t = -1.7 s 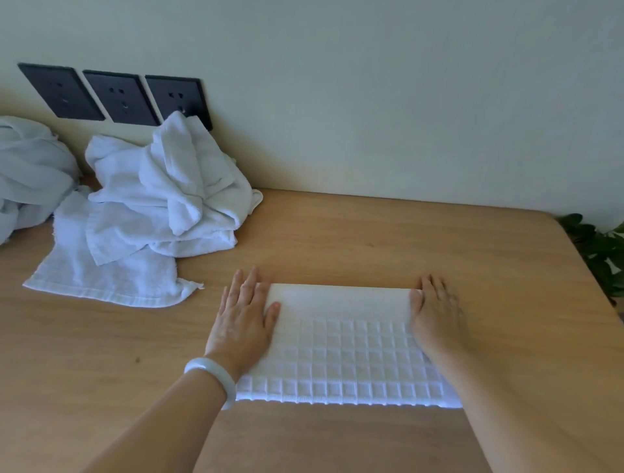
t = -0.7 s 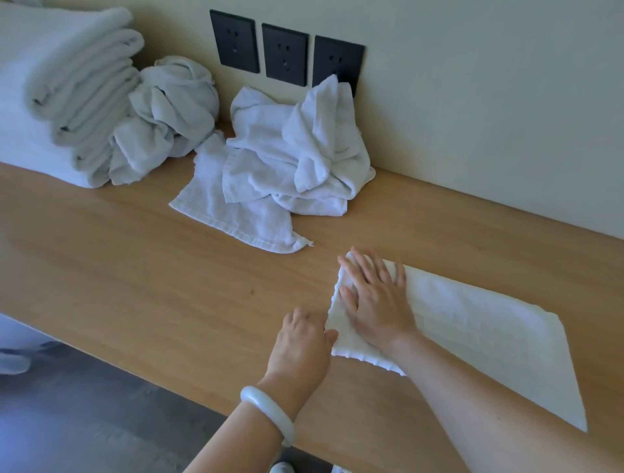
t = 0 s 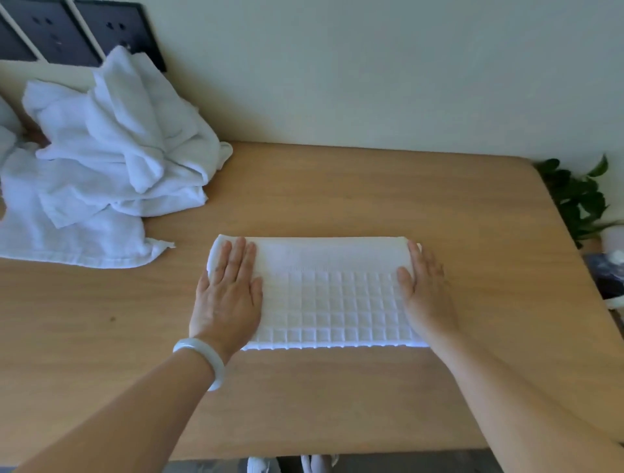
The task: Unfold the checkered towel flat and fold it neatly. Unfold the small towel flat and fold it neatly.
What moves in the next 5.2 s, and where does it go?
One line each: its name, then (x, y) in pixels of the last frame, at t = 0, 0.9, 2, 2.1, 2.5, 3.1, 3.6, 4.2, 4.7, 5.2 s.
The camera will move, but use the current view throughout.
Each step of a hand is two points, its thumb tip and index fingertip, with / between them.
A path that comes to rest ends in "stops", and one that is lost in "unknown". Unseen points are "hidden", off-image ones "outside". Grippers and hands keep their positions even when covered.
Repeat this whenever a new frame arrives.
white checkered towel: (324, 291) (299, 267) outside outside outside outside outside stops
small white towel with hotel logo: (151, 132) (151, 132) (151, 132) (151, 132) (151, 132) (151, 132) (151, 132) (151, 132) (163, 140) (231, 184)
left hand: (255, 275)/(248, 241) (213, 248)/(213, 243) unknown
right hand: (402, 267)/(411, 243) (382, 219)/(376, 219) outside outside outside outside outside (28, 192)/(63, 184) (158, 173)/(158, 159) (260, 182)/(245, 180)

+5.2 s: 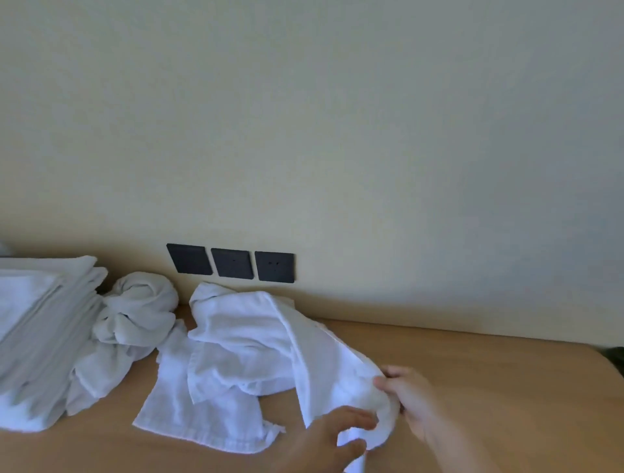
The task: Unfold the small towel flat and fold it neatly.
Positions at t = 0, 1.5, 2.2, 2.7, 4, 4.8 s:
small white towel with hotel logo: (336, 375) (425, 371) (435, 437) (431, 439) (464, 442) (474, 348)
left hand: (364, 436)/(379, 421) (365, 348)/(363, 320) (398, 383)/(409, 410) (431, 391)/(440, 408) (459, 375)/(485, 377) (348, 329)/(349, 336)
right hand: (378, 396)/(367, 394) (544, 316)/(561, 319) (456, 412)/(456, 417) (443, 405)/(438, 408) (474, 384)/(452, 358) (590, 259)/(597, 260)

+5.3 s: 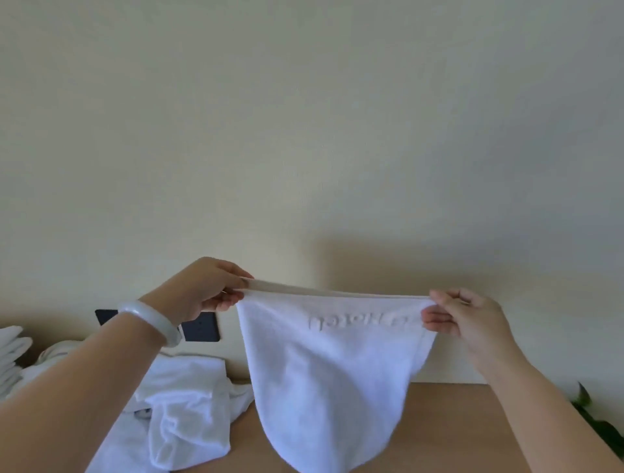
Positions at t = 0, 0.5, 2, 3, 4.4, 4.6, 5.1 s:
small white towel with hotel logo: (330, 371) (350, 336) outside outside outside outside outside
left hand: (242, 286)/(250, 285) (232, 251)/(235, 252) outside outside outside outside outside
right hand: (433, 292)/(431, 298) (471, 249)/(470, 257) outside outside outside outside outside

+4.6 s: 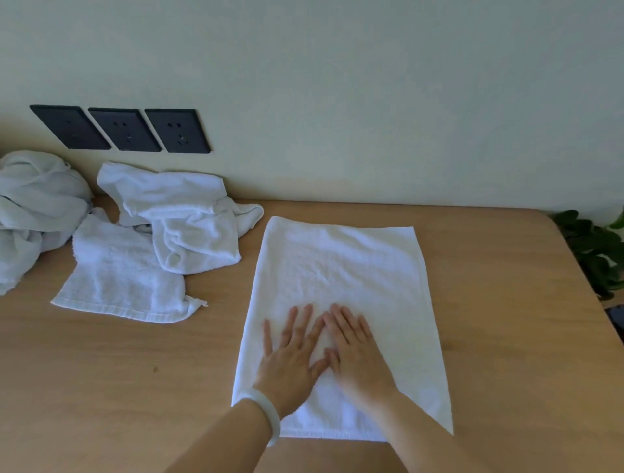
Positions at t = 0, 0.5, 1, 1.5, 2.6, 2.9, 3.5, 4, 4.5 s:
small white towel with hotel logo: (341, 317) (345, 309) (342, 291) (341, 281) (339, 279) (341, 273) (340, 275) (343, 275) (341, 280)
left hand: (323, 356)/(316, 321) (316, 307)/(310, 286) (275, 246)/(259, 233) (283, 224)/(277, 220) (271, 224)/(262, 225) (276, 222)/(263, 216) (312, 239)/(302, 220) (331, 239)/(319, 223) (315, 243)/(306, 224)
right hand: (329, 347)/(328, 318) (324, 301)/(328, 282) (409, 242)/(407, 243) (402, 229)/(408, 238) (402, 224)/(411, 221) (408, 218)/(414, 209) (375, 218)/(391, 212) (354, 230)/(362, 218) (363, 233)/(381, 222)

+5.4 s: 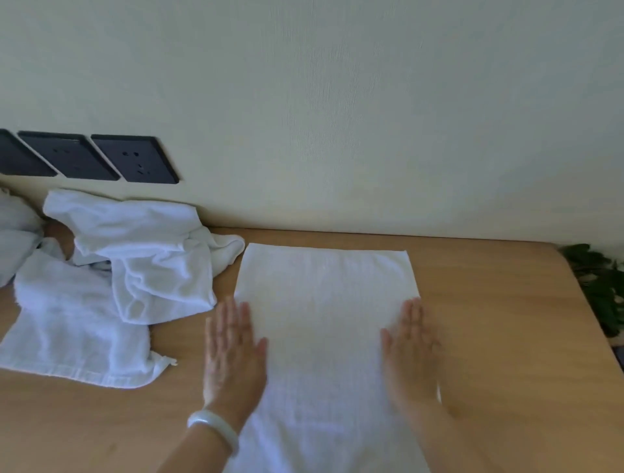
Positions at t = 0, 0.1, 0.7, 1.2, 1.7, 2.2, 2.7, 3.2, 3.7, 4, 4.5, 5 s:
small white towel with hotel logo: (327, 351) (327, 353) (328, 364) (328, 374) (331, 369) outside (332, 441) (325, 431) (329, 426) stops
left hand: (256, 338)/(236, 308) (306, 359)/(297, 324) (321, 410)/(317, 372) (233, 447)/(233, 399) outside/(278, 451) (243, 459)/(258, 450) (223, 383)/(224, 397) (221, 359)/(224, 376) (253, 352)/(246, 335) (303, 401)/(301, 361) (264, 379)/(248, 344) (323, 421)/(320, 380)
right hand: (389, 327)/(409, 304) (335, 350)/(348, 325) (324, 404)/(331, 368) (398, 438)/(409, 397) outside/(376, 435) (429, 457)/(418, 455) (419, 383)/(419, 394) (413, 352)/(411, 362) (400, 349)/(407, 338) (336, 391)/(344, 353) (384, 378)/(398, 351) (326, 416)/(330, 375)

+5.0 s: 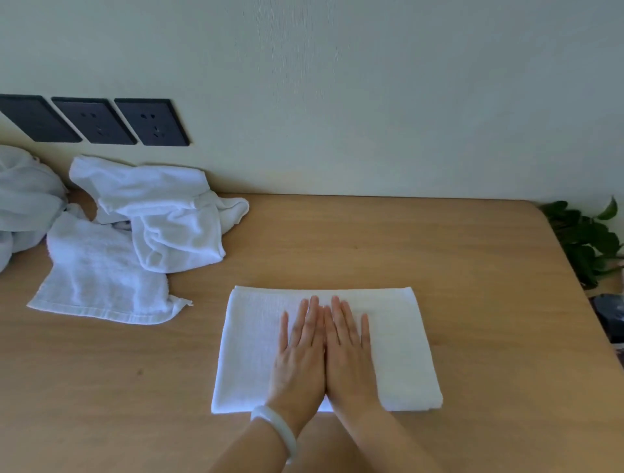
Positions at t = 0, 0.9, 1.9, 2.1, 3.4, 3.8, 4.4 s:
small white towel with hotel logo: (327, 349) (325, 355) (329, 359) (328, 365) outside outside outside
left hand: (322, 345)/(319, 315) (283, 335)/(281, 305) (236, 340)/(241, 336) (228, 367)/(238, 347) outside outside outside
right hand: (325, 342)/(328, 312) (320, 331)/(325, 302) (408, 341)/(423, 332) (405, 338)/(404, 349) outside outside outside

